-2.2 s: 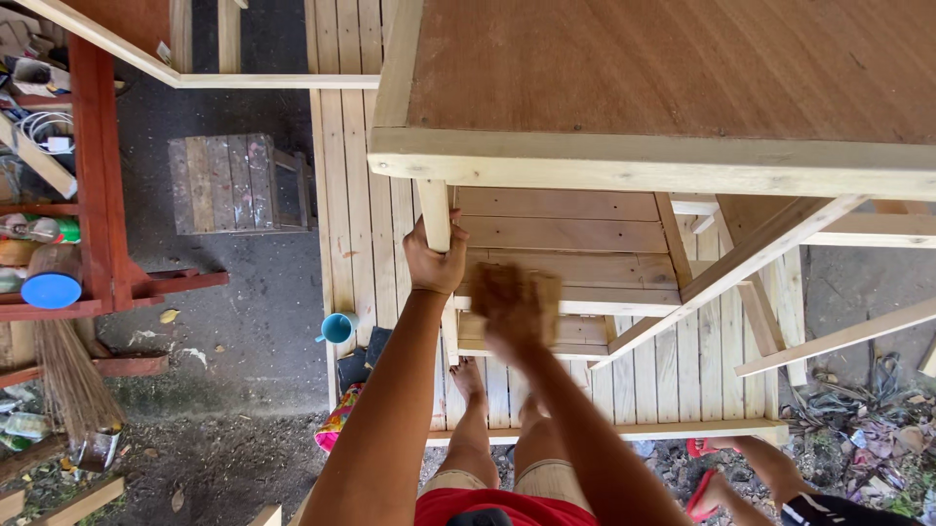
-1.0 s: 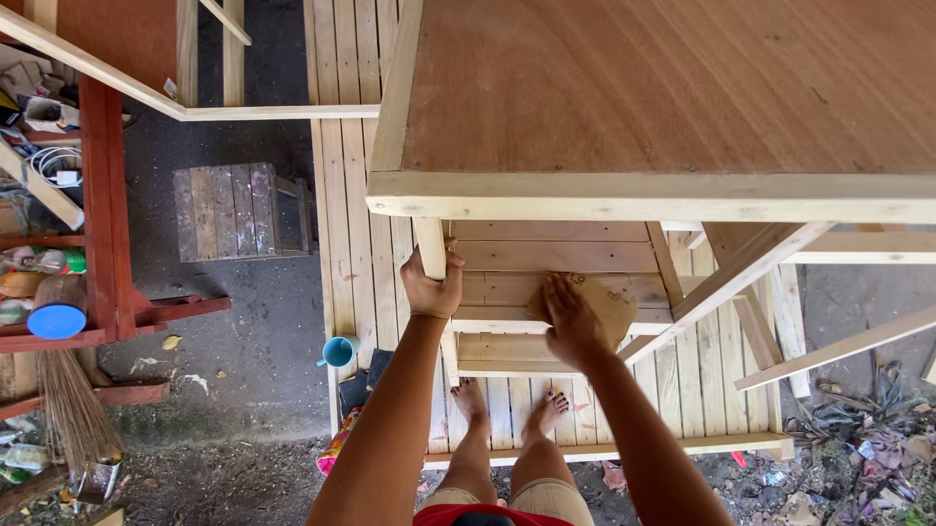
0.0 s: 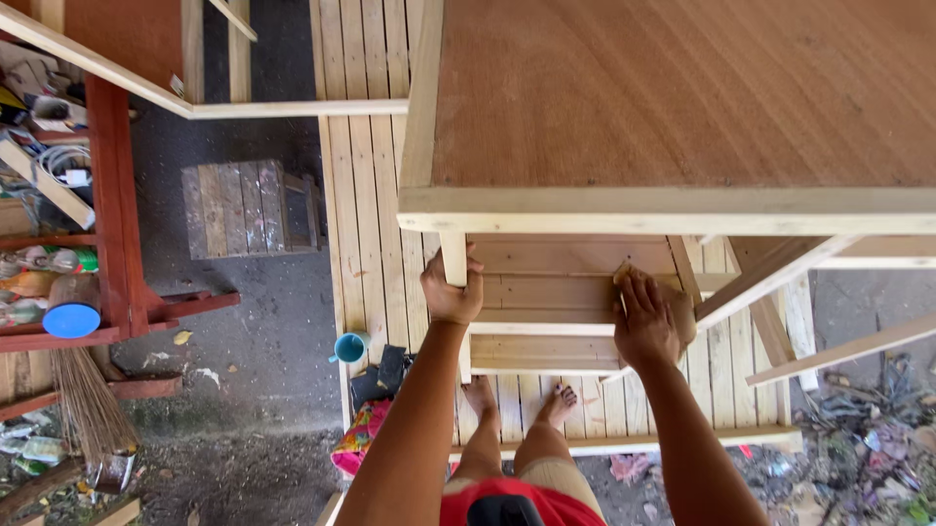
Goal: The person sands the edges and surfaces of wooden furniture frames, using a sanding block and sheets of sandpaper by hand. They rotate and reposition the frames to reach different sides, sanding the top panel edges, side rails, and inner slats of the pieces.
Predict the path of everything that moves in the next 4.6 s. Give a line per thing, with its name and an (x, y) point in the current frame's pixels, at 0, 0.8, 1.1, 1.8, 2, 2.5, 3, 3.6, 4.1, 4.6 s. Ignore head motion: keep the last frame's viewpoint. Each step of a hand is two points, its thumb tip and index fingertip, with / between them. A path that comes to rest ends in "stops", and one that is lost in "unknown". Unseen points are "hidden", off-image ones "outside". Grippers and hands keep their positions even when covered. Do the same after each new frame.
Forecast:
sandpaper sheet, black with tan backing: (655, 310) (550, 320) (565, 314) (578, 320) (642, 332) (717, 383) (553, 231) (608, 267) (538, 230) (595, 242)
left hand: (466, 264)/(472, 251) (457, 268)/(466, 273) (452, 265)/(464, 267) (441, 261)/(453, 253) (461, 277)/(421, 283) (676, 267)/(670, 245) (566, 246)/(554, 236) (654, 266)/(646, 238) (583, 246)/(578, 237) (640, 254)/(629, 223)
right hand: (607, 300)/(605, 268) (527, 313)/(517, 302) (548, 310)/(540, 290) (551, 337)/(537, 311) (646, 345)/(637, 340) (744, 386)/(725, 390) (709, 319)/(695, 318) (716, 301)/(690, 274) (707, 296)/(680, 278) (707, 296)/(680, 278)

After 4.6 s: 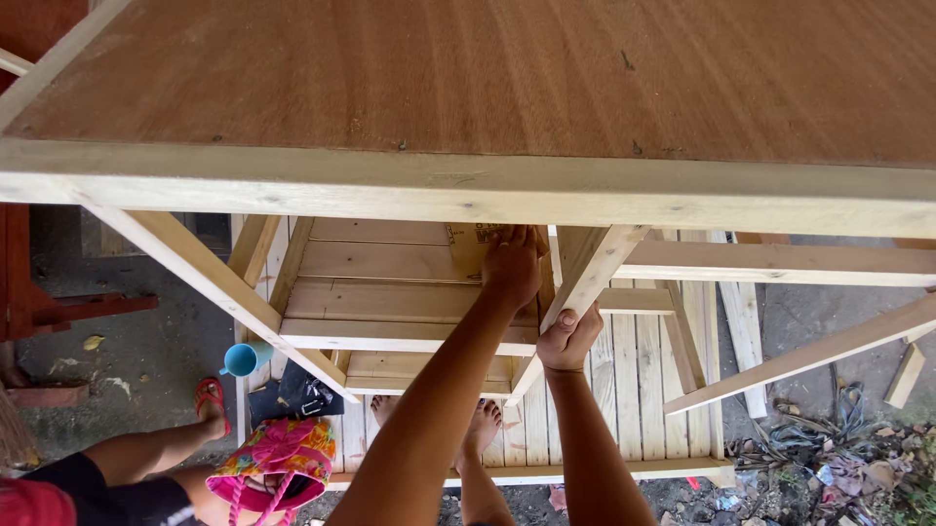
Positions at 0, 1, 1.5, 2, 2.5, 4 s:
sandpaper sheet, black with tan backing: (490, 251) (479, 285) (487, 259) (494, 252) (488, 240) (585, 424)
left hand: (536, 265)/(527, 232) (531, 299)/(528, 268) (532, 266)/(526, 237) (546, 254)/(539, 226) (535, 246)/(530, 225) (603, 379)/(593, 377)
right hand: (572, 312)/(561, 293) (568, 310)/(556, 296) (566, 310)/(556, 298) (569, 312)/(559, 292) (571, 308)/(559, 294) (687, 423)/(619, 385)

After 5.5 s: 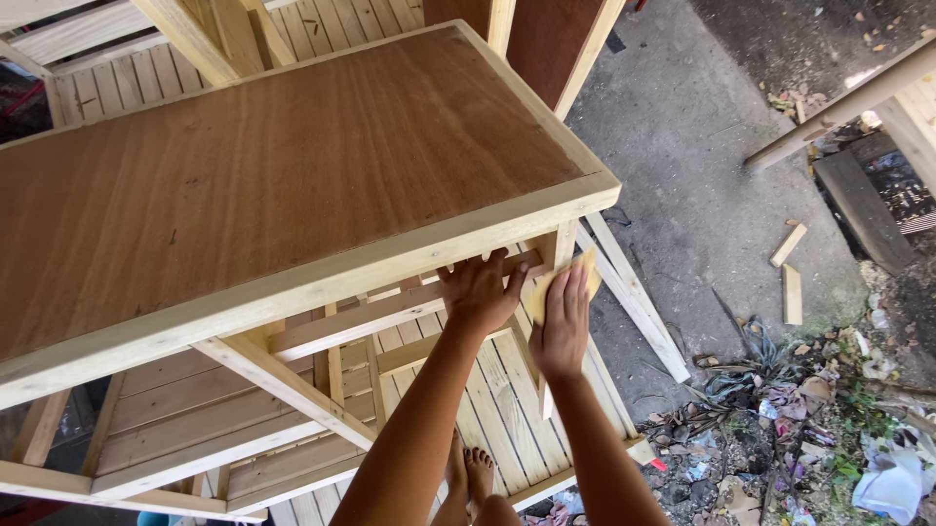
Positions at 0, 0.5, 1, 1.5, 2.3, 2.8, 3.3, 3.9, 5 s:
sandpaper sheet, black with tan backing: (563, 288) (567, 266) (463, 351) (243, 316) (269, 327) (278, 326) (316, 357) (230, 302) (185, 308)
left hand: (521, 270)/(500, 253) (526, 271)/(503, 249) (377, 313)/(378, 289) (192, 375)/(215, 331) (229, 350)/(248, 319) (250, 297)/(249, 303) (246, 337)/(283, 326) (269, 264)/(208, 279) (231, 265)/(163, 279)
right hand: (551, 314)/(567, 266) (551, 303)/(574, 260) (457, 348)/(451, 302) (250, 348)/(231, 319) (257, 332)/(245, 290) (267, 336)/(267, 318) (306, 316)/(313, 317) (231, 287)/(206, 210) (181, 251)/(150, 212)

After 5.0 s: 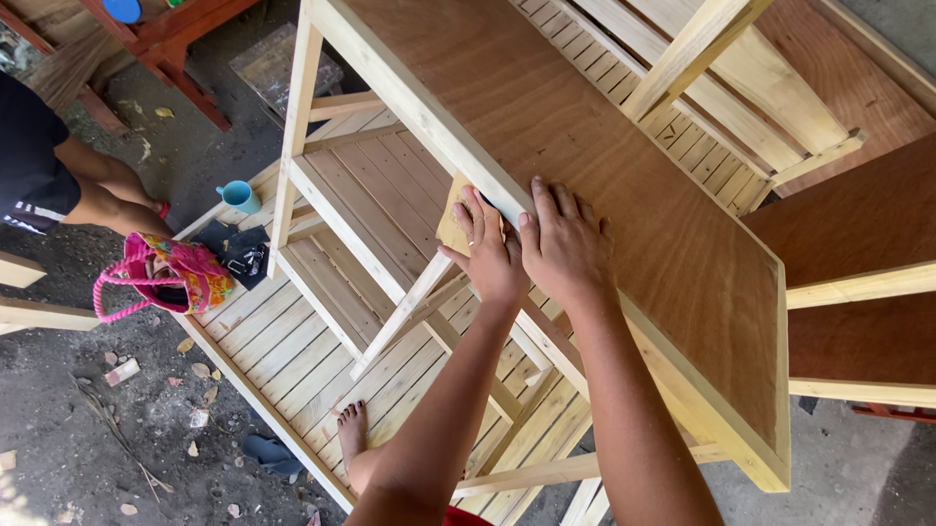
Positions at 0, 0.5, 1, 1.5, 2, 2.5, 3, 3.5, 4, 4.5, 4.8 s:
sandpaper sheet, black with tan backing: (468, 219) (476, 224) (496, 250) (497, 242) (456, 205) (467, 216) (466, 222) (474, 229) (425, 280) (424, 343) (438, 393)
left hand: (513, 236)/(485, 198) (516, 234)/(501, 202) (524, 274)/(512, 218) (525, 278)/(517, 221) (483, 232)/(455, 184) (485, 252)/(473, 198) (496, 259)/(478, 210) (500, 264)/(479, 216) (450, 293)/(427, 257) (427, 350)/(429, 362) (421, 368)/(427, 364)
right hand: (528, 217)/(541, 181) (530, 212)/(543, 178) (528, 206)/(542, 172) (528, 206)/(541, 172) (525, 203)/(541, 169) (527, 205)/(541, 171) (532, 202)/(545, 167) (534, 198)/(546, 163) (529, 197)/(542, 162) (457, 358)/(454, 337) (477, 385)/(466, 373)

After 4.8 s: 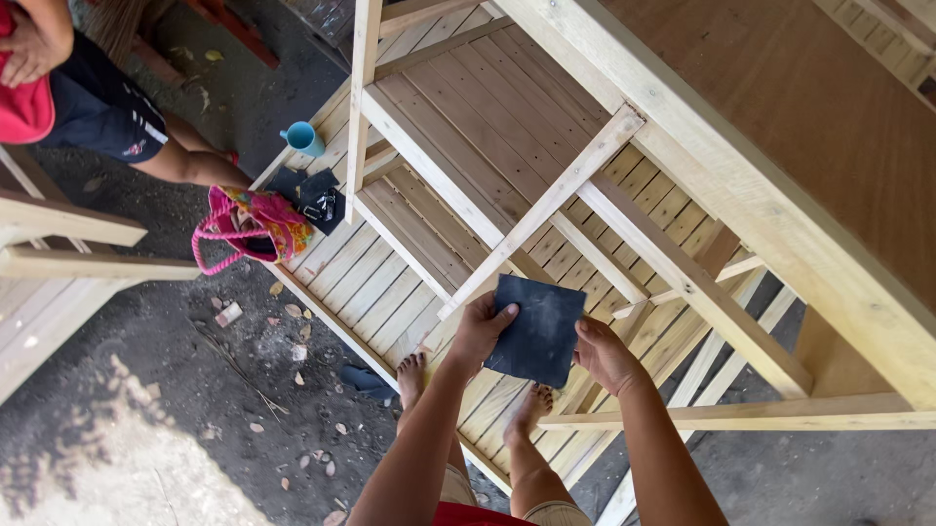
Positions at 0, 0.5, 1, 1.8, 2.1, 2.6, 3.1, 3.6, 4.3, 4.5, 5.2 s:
sandpaper sheet, black with tan backing: (534, 330) (553, 311) (534, 270) (558, 243) (551, 249) (532, 269) (531, 278) (542, 279) (556, 275) (573, 266) (472, 156)
left hand: (515, 306)/(520, 301) (529, 229)/(529, 227) (565, 224)/(558, 211) (560, 226)/(544, 221) (557, 227)/(541, 222) (551, 229)/(540, 225) (556, 228)/(539, 216) (562, 230)/(539, 173) (565, 232)/(541, 172) (570, 233)/(543, 169) (468, 160)/(480, 153)
right hand: (577, 322)/(560, 308) (571, 298)/(567, 302) (524, 277)/(537, 258) (542, 260)/(566, 228) (535, 255)/(565, 233) (528, 277)/(545, 246) (530, 281)/(532, 265) (543, 277)/(545, 258) (564, 277)/(563, 258) (571, 276)/(574, 258) (606, 265)/(636, 241)

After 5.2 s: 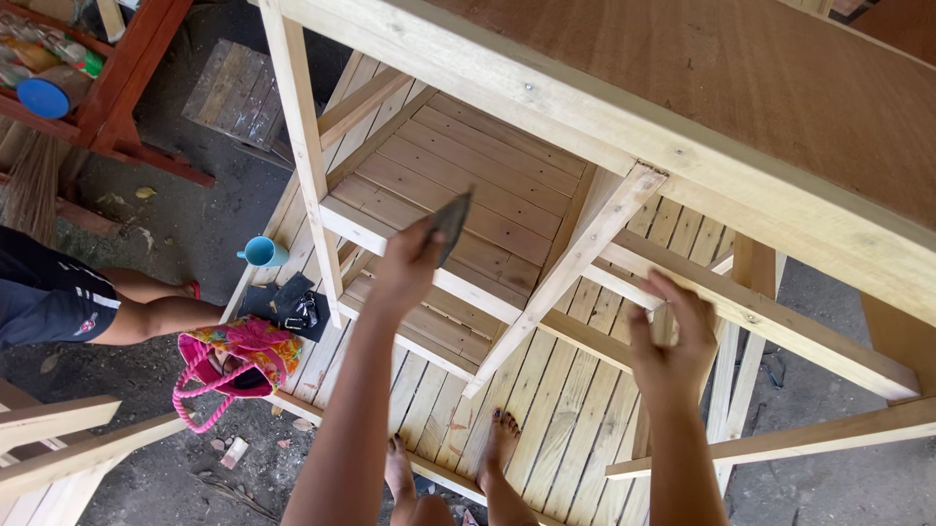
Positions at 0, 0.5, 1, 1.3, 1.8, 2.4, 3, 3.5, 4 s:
sandpaper sheet, black with tan backing: (448, 226) (534, 268) (542, 265) (525, 278) (549, 272) (525, 263) (388, 240) (432, 244) (475, 282)
left hand: (445, 233)/(453, 220) (535, 261)/(543, 275) (550, 252)/(550, 262) (530, 258)/(530, 273) (547, 252)/(552, 272) (531, 275)/(520, 273) (387, 279)/(386, 235) (410, 287)/(427, 249) (458, 310)/(459, 273)
right hand: (631, 302)/(652, 266) (564, 301)/(599, 241) (560, 304)/(604, 242) (562, 307)/(601, 244) (563, 305)/(607, 249) (566, 299)/(603, 243) (569, 296)/(608, 249) (570, 293)/(616, 240) (583, 290)/(624, 243)

